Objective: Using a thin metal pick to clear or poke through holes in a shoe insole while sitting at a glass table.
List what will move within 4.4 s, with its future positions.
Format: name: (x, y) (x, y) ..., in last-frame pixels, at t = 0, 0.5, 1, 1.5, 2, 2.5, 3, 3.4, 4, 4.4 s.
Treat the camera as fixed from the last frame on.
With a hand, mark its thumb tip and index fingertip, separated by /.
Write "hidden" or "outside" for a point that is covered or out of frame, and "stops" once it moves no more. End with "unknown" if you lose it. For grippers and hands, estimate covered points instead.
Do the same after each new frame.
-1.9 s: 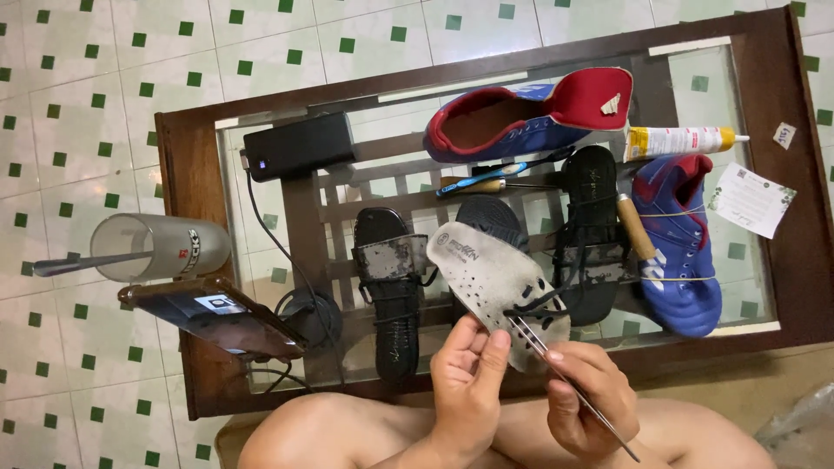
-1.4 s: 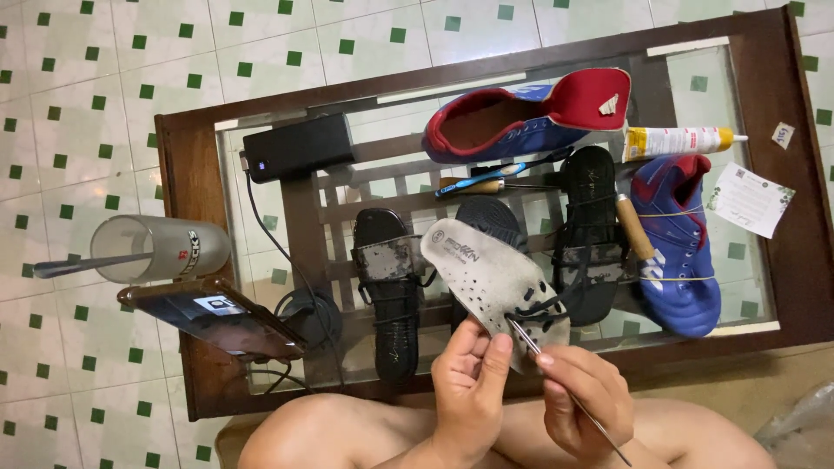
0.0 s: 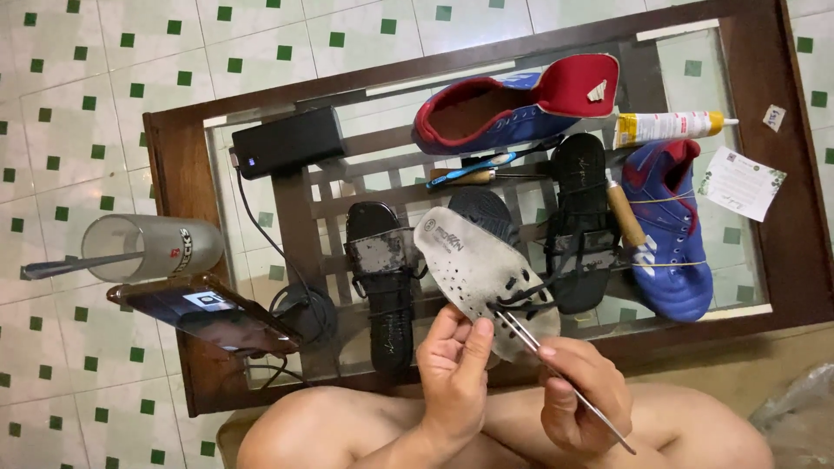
grey-white perforated sandal with black cord: (489, 279) (489, 278) (491, 281) (490, 283) (491, 285) (490, 281) (484, 285) (495, 287) (550, 295) (550, 297)
long metal tweezers (pick): (566, 380) (563, 379) (562, 384) (559, 382) (556, 383) (559, 385) (583, 400) (589, 375) (602, 364) (600, 363)
left hand: (487, 328)/(488, 299) (490, 330)/(492, 303) (493, 332)/(495, 305) (494, 333)/(496, 303) (490, 332)/(492, 302) (491, 333)/(496, 304) (478, 326)/(482, 299) (486, 337)/(492, 321) (225, 361)/(162, 333) (247, 328)/(205, 305)
right hand: (553, 375)/(546, 352) (555, 381)/(548, 354) (556, 384)/(547, 360) (544, 378)/(538, 358) (549, 385)/(540, 362) (552, 383)/(541, 361) (588, 413)/(565, 381) (596, 362)/(551, 376) (607, 346)/(565, 339) (605, 347)/(563, 339)

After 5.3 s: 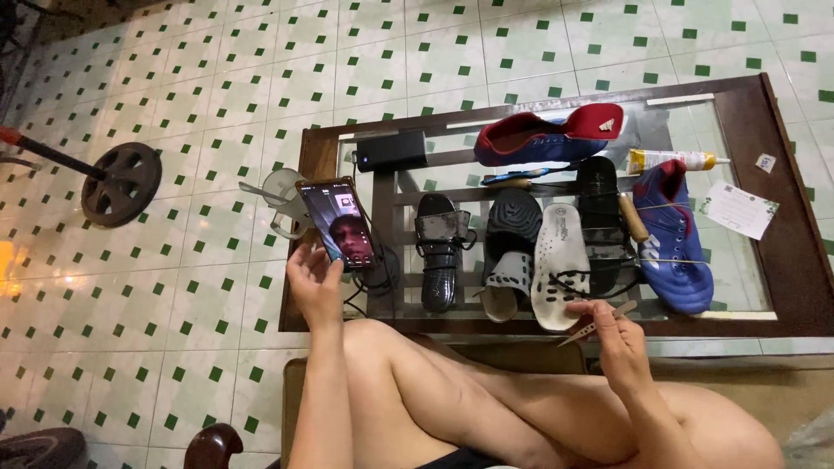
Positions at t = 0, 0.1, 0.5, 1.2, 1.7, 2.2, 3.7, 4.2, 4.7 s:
left hand: (336, 265)/(306, 246) (339, 270)/(309, 250) (351, 275)/(335, 246) (355, 272)/(349, 253) (354, 274)/(346, 252) (331, 254)/(328, 240) unknown

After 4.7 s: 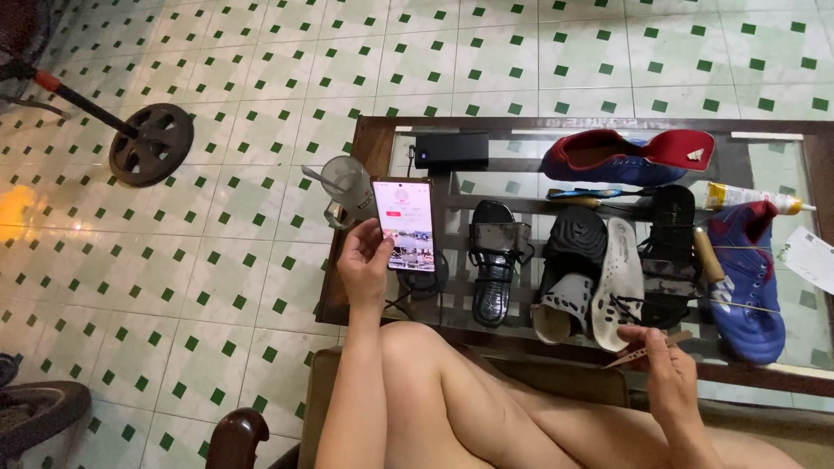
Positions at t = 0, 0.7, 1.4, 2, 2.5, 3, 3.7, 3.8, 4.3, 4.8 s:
grey-white perforated sandal with black cord: (618, 284) (621, 282) (620, 283) (636, 290) (644, 295) (623, 269) (587, 259) (583, 258) (587, 255) (586, 265)
long metal tweezers (pick): (648, 350) (649, 349) (649, 349) (675, 355) (698, 360) (699, 344) (673, 321) (671, 323) (701, 348) (682, 337)
left hand: (388, 242)/(376, 223) (381, 247)/(377, 228) (401, 269)/(399, 255) (617, 300)/(589, 295) (623, 299)/(624, 292) (608, 279)/(607, 284) (567, 268)/(577, 261) (565, 269)/(574, 261) (585, 289)/(584, 269) (581, 285)/(584, 274)
right hand: (656, 331)/(622, 332) (660, 329)/(626, 330) (657, 330)/(625, 331) (692, 339)/(654, 335) (705, 346)/(664, 345) (695, 320)/(656, 339) (666, 319)/(653, 303) (665, 319)/(653, 309) (702, 338)/(654, 339) (659, 333)/(672, 326)

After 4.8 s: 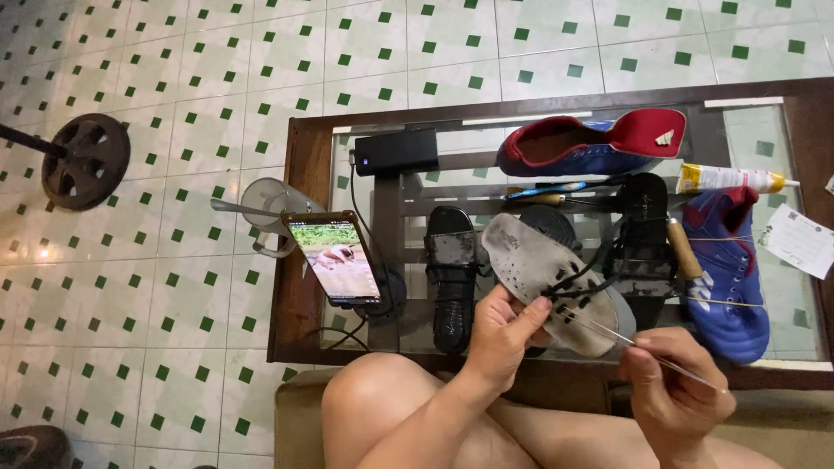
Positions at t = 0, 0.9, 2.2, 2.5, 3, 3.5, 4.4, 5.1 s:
long metal tweezers (pick): (655, 356) (613, 356) (604, 352) (603, 354) (605, 352) (611, 350) (607, 356) (609, 357)
right hand: (631, 351)/(644, 342) (600, 354)/(600, 335) (600, 351)/(596, 331) (596, 352)/(589, 335) (601, 352)/(596, 334) (610, 354)/(599, 331) (604, 356)/(595, 338) (607, 355)/(597, 339)

